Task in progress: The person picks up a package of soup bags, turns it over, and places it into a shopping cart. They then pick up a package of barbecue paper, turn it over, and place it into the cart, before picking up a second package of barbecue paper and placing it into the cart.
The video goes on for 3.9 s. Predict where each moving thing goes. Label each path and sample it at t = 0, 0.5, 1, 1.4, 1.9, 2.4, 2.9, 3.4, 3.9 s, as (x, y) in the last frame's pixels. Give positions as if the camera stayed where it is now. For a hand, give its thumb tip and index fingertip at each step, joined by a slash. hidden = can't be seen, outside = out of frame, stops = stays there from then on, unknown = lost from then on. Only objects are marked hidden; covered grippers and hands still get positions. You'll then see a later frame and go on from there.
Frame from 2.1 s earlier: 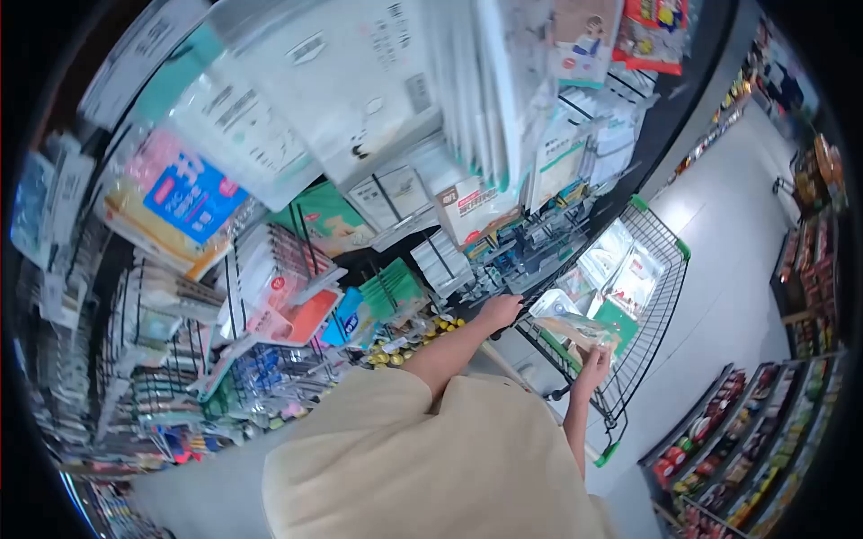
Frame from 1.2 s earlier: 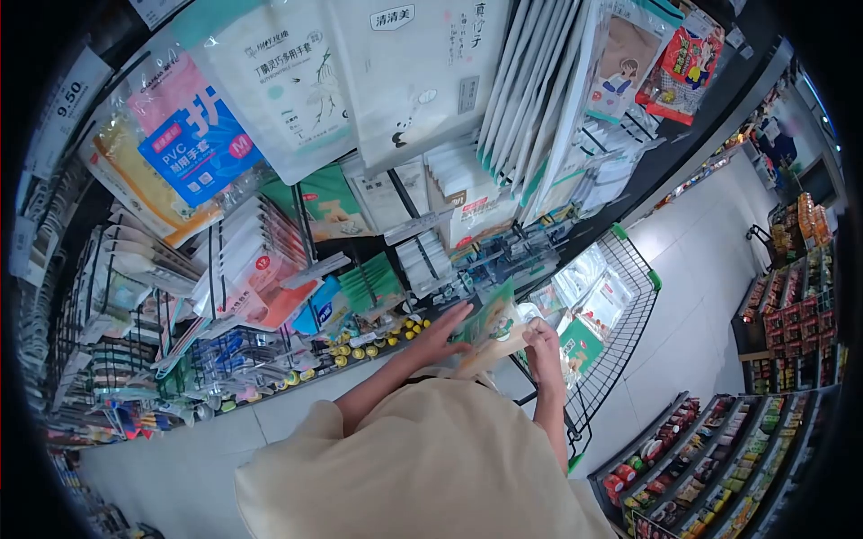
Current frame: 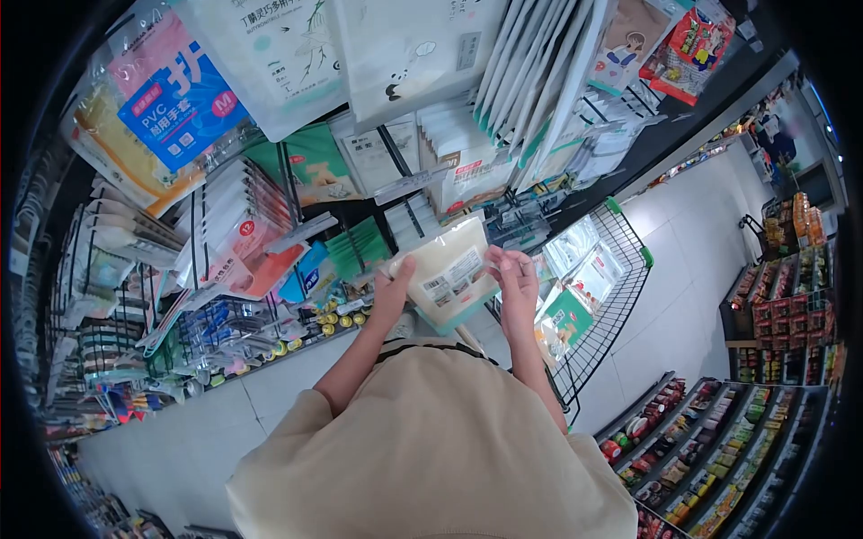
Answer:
green and beige soup bag package: (446, 275) (427, 281) (433, 274) (421, 281) (434, 318) (456, 293) (491, 273) (470, 270) (426, 268)
left hand: (412, 260)/(418, 259) (389, 252)/(385, 249) (389, 243)/(395, 239) (420, 254)/(434, 243) (429, 264)/(445, 265) (431, 284)/(445, 272) (467, 294)/(472, 270) (442, 261)/(449, 253) (387, 235)/(390, 221)
right hand: (506, 261)/(505, 253) (470, 281)/(470, 272) (474, 285)/(476, 282) (451, 323)/(451, 311) (465, 303)/(474, 280) (497, 283)/(497, 288) (533, 280)/(528, 287) (512, 293)/(513, 289) (472, 289)/(472, 279)

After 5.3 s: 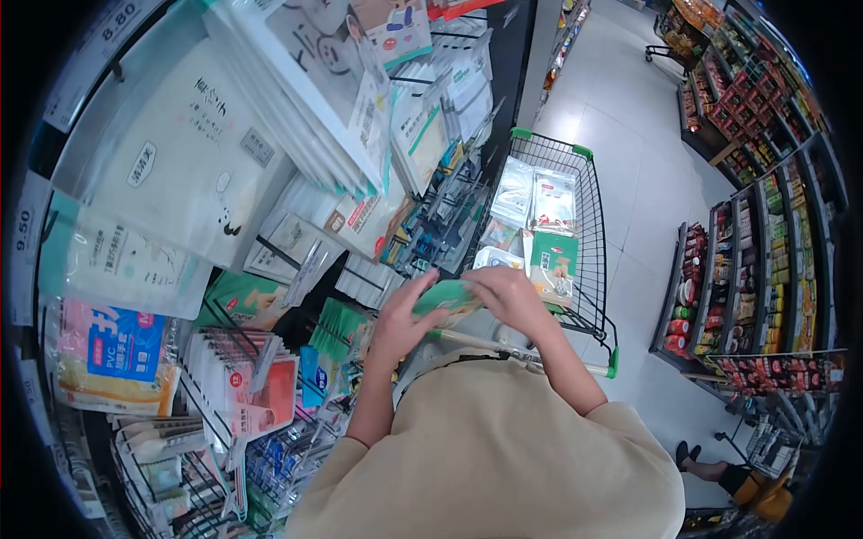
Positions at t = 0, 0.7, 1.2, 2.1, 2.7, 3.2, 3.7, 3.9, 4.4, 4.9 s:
green and beige soup bag package: (448, 299) (459, 293) (463, 298) (497, 297) (439, 302) (379, 319) (353, 337) (349, 336) (339, 335) (328, 340)
left hand: (438, 305)/(427, 271) (420, 283)/(419, 267) (420, 273)/(428, 269) (464, 256)/(471, 250) (373, 286)/(387, 274) (317, 330)/(326, 315) (294, 358)/(298, 338) (290, 359)/(295, 339) (287, 356)/(291, 339) (277, 360)/(282, 346)
right hand: (472, 285)/(470, 275) (497, 292)/(495, 282) (499, 301)/(501, 293) (532, 328)/(533, 324) (485, 312)/(487, 302) (428, 310)/(427, 298) (391, 318)/(390, 308) (383, 317)/(383, 307) (377, 321)/(379, 311) (365, 325)/(361, 318)

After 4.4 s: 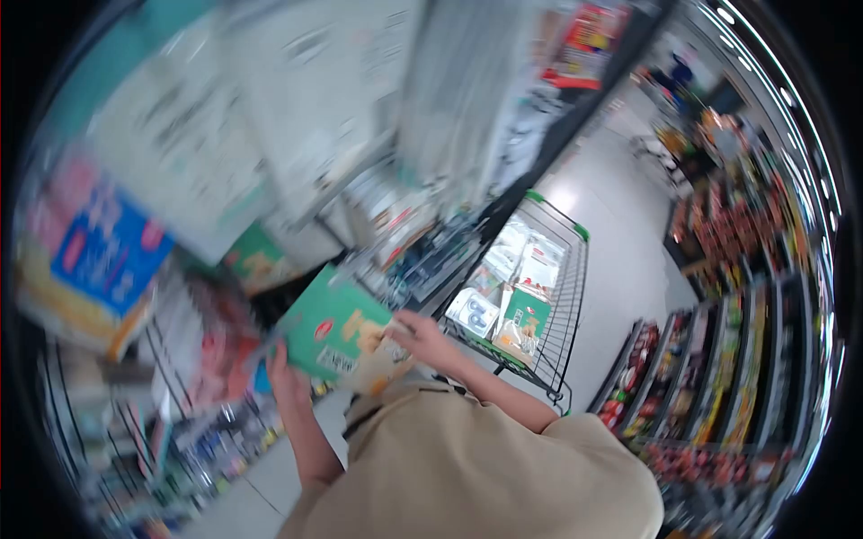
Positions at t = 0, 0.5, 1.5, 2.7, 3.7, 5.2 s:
green and beige soup bag package: (344, 334) (341, 330) (321, 333) (281, 304) (252, 268) (252, 268)
left hand: (279, 339)/(286, 322) (267, 340)/(274, 326) (235, 338)/(250, 324) (243, 341)/(252, 342) (286, 367)/(293, 355) (474, 335)/(464, 332)
right hand: (390, 332)/(391, 322) (376, 332)/(371, 324) (346, 324)/(346, 325) (261, 326)/(237, 308) (298, 326)/(288, 299) (557, 388)/(556, 393)

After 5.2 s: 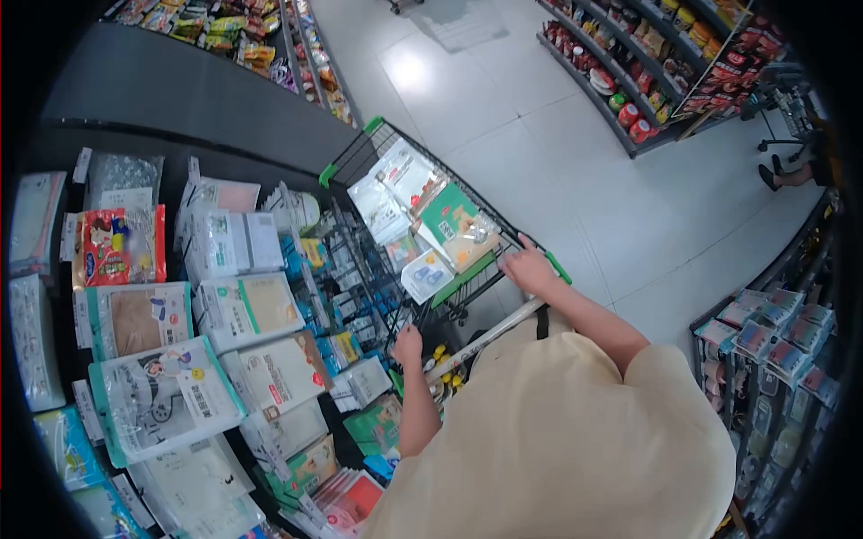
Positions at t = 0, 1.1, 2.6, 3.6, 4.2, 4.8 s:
green and beige soup bag package: (458, 226) (458, 226) (458, 232) (422, 372) (393, 456) (362, 468)
left hand: (411, 326)/(410, 328) (413, 315)/(413, 318) (408, 320)/(409, 320) (384, 394)/(383, 378) (375, 493)/(376, 482) (344, 515)/(342, 505)
right hand: (503, 267)/(512, 265) (503, 251)/(504, 250) (479, 247)/(493, 243) (462, 399)/(469, 401) (418, 457)/(420, 454) (363, 461)/(364, 459)

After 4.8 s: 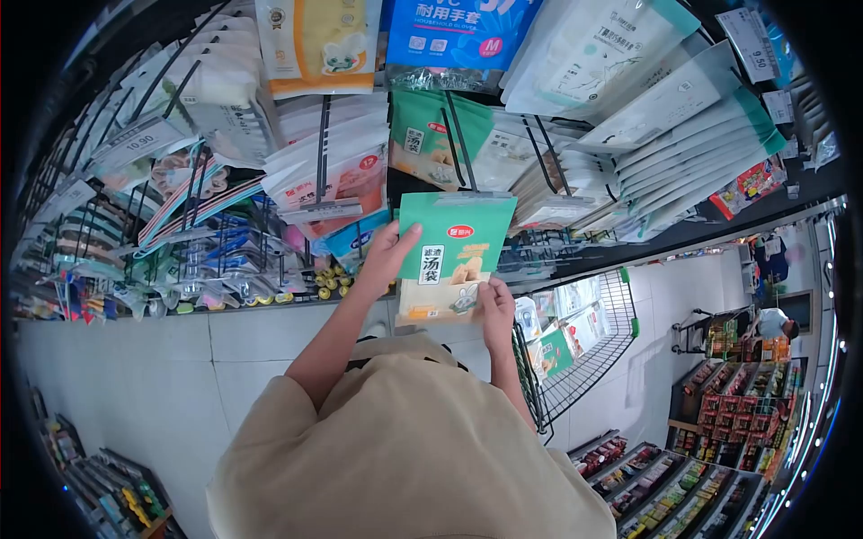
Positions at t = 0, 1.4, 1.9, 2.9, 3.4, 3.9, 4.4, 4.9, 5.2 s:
green and beige soup bag package: (449, 257) (453, 239) (443, 238) (450, 244) (442, 240) (440, 222) (435, 194) (421, 181) (434, 193)
left hand: (419, 227)/(428, 224) (423, 185)/(433, 189) (413, 181)/(424, 184) (424, 191)/(432, 194) (416, 185)/(425, 187) (415, 172)/(423, 174) (399, 172)/(405, 174) (404, 196)/(416, 192) (412, 168)/(426, 159)
right hand: (483, 285)/(479, 282) (497, 273)/(493, 268) (491, 275)/(486, 270) (494, 284)/(491, 279) (491, 276)/(486, 273) (485, 277)/(491, 261) (493, 304)/(497, 288) (532, 350)/(537, 342) (515, 366)/(511, 369)

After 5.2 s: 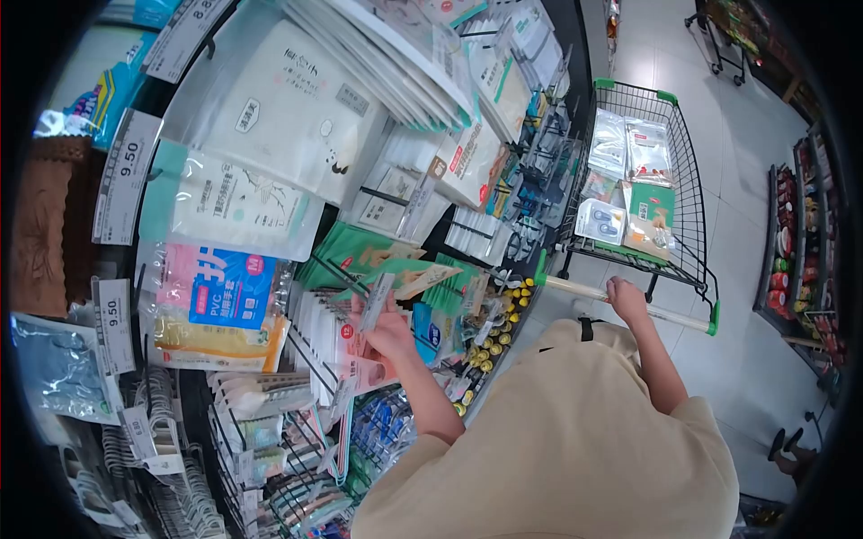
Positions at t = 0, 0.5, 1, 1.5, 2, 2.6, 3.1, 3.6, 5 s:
green and beige soup bag package: (405, 279) (390, 274) (374, 261) (380, 269) stops
green and beige soup bag package: (649, 220) (649, 220) (649, 220) (649, 220) (649, 220) (649, 220) (649, 220) (649, 220) (647, 247)
wire shopping cart with green corners: (634, 189) (639, 190) (635, 190) (626, 194) (618, 193) (617, 196) (626, 197) (639, 201) (631, 225)
left hand: (352, 316)/(356, 294) (342, 312)/(347, 284) (348, 319)/(353, 292) (458, 329)/(477, 313) (498, 408)/(500, 405) (515, 395)/(512, 392) (505, 380)/(504, 378) (567, 262)/(569, 253) (549, 275)/(544, 271)
right hand: (610, 284)/(613, 287) (610, 283)/(612, 285) (610, 282)/(612, 286) (604, 277)/(606, 281) (595, 271)/(597, 276) (587, 268)/(589, 273) (622, 283)/(626, 289) (653, 307)/(653, 315) (653, 286)/(657, 285)

